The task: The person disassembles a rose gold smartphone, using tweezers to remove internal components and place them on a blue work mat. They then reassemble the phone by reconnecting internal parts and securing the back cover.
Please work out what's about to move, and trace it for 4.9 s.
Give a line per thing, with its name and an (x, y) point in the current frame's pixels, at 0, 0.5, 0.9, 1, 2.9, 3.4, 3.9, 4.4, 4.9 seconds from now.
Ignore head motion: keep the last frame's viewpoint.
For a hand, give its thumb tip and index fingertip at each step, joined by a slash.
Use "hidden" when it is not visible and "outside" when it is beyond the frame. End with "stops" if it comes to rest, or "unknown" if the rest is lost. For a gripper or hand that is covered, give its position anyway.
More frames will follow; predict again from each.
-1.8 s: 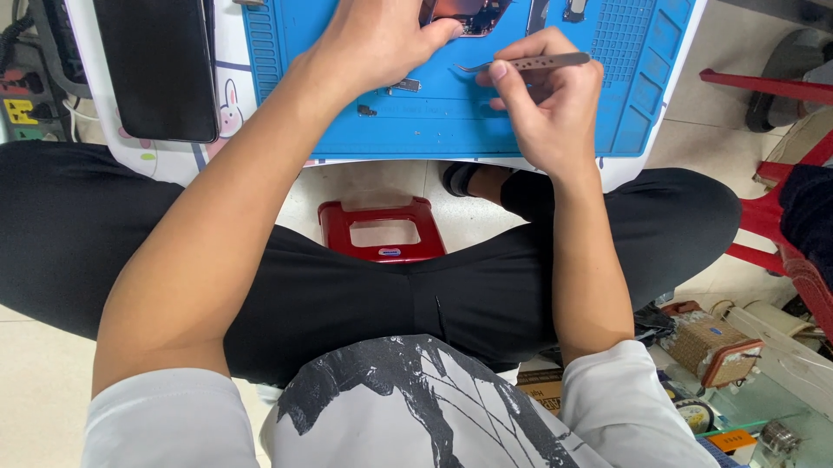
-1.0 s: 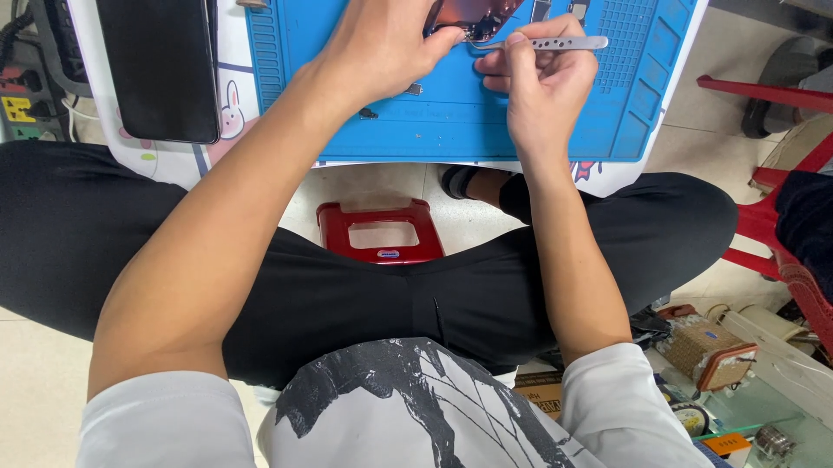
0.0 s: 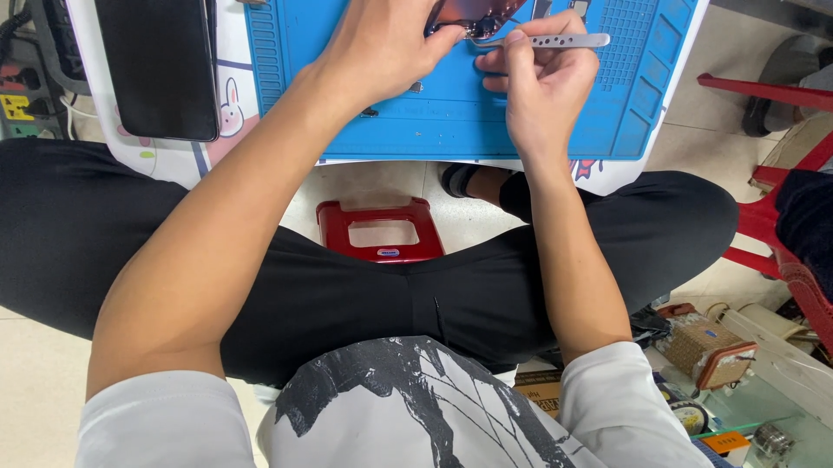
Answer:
rose gold phone housing: (474, 10) (474, 12) (475, 13) (474, 13) (487, 3) (486, 1) stops
curved metal tweezers: (545, 40) (542, 47) (535, 53) (530, 57) (530, 73) (527, 61) (533, 56) (545, 52) (542, 51)
left hand: (460, 32)/outside (462, 32)/(454, 1) (462, 32)/(450, 5) (461, 31)/(451, 5) (466, 28)/outside (464, 28)/(442, 13) (466, 28)/(445, 8) (465, 27)/(447, 5) (467, 29)/outside
right hand: (516, 31)/(518, 37) (512, 34)/(516, 43) (506, 36)/(511, 48) (502, 38)/(509, 53) (510, 66)/(508, 66) (504, 51)/(502, 51) (507, 43)/(505, 47) (520, 36)/(518, 38) (518, 34)/(516, 36)

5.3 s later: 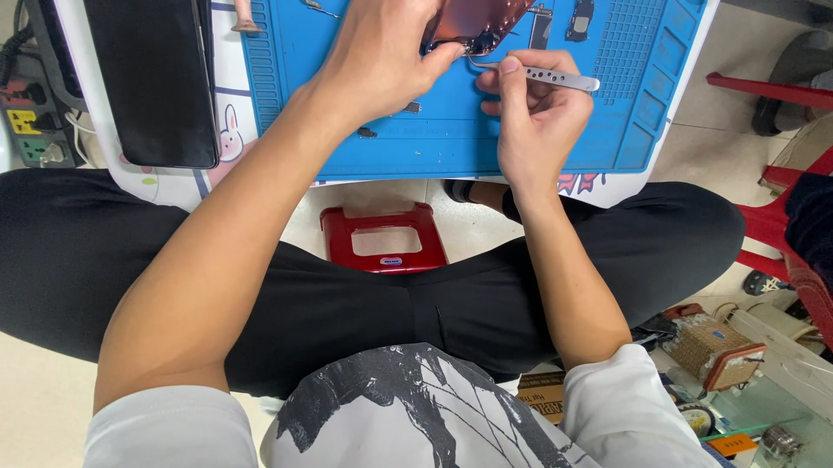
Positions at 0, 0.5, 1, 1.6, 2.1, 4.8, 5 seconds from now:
rose gold phone housing: (476, 18) (477, 18) (478, 19) (477, 19) (477, 14) outside outside
curved metal tweezers: (536, 74) (541, 74) (538, 71) (537, 71) (736, 68) hidden (673, 75)
left hand: (464, 45)/(449, 15) (462, 47)/(452, 11) (462, 48)/(448, 16) (462, 47)/(449, 14) (464, 51)/(444, 29) (467, 48)/(470, 17) (468, 48)/(469, 14)
right hand: (511, 58)/(511, 61) (515, 59)/(515, 60) (511, 57)/(510, 56) (509, 57)/(509, 56) (708, 40)/(712, 30) unknown

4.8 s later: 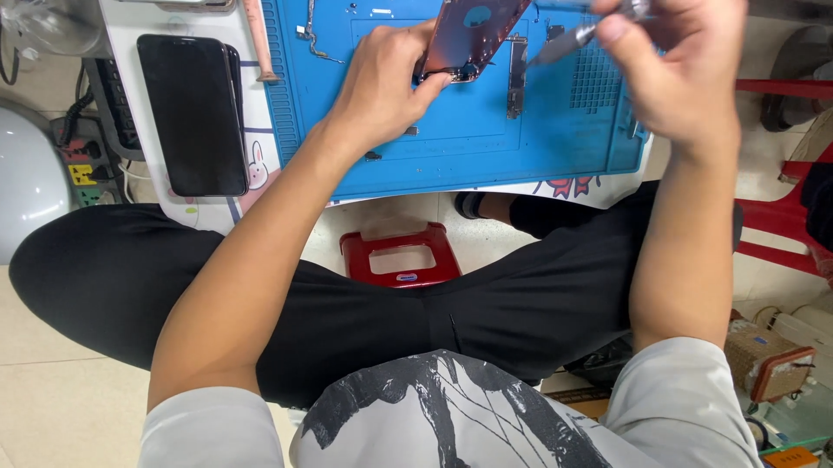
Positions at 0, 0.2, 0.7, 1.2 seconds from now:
rose gold phone housing: (470, 31) (467, 34) (457, 41) (453, 48)
gray precision screwdriver: hidden (505, 74) (487, 59) (484, 58)

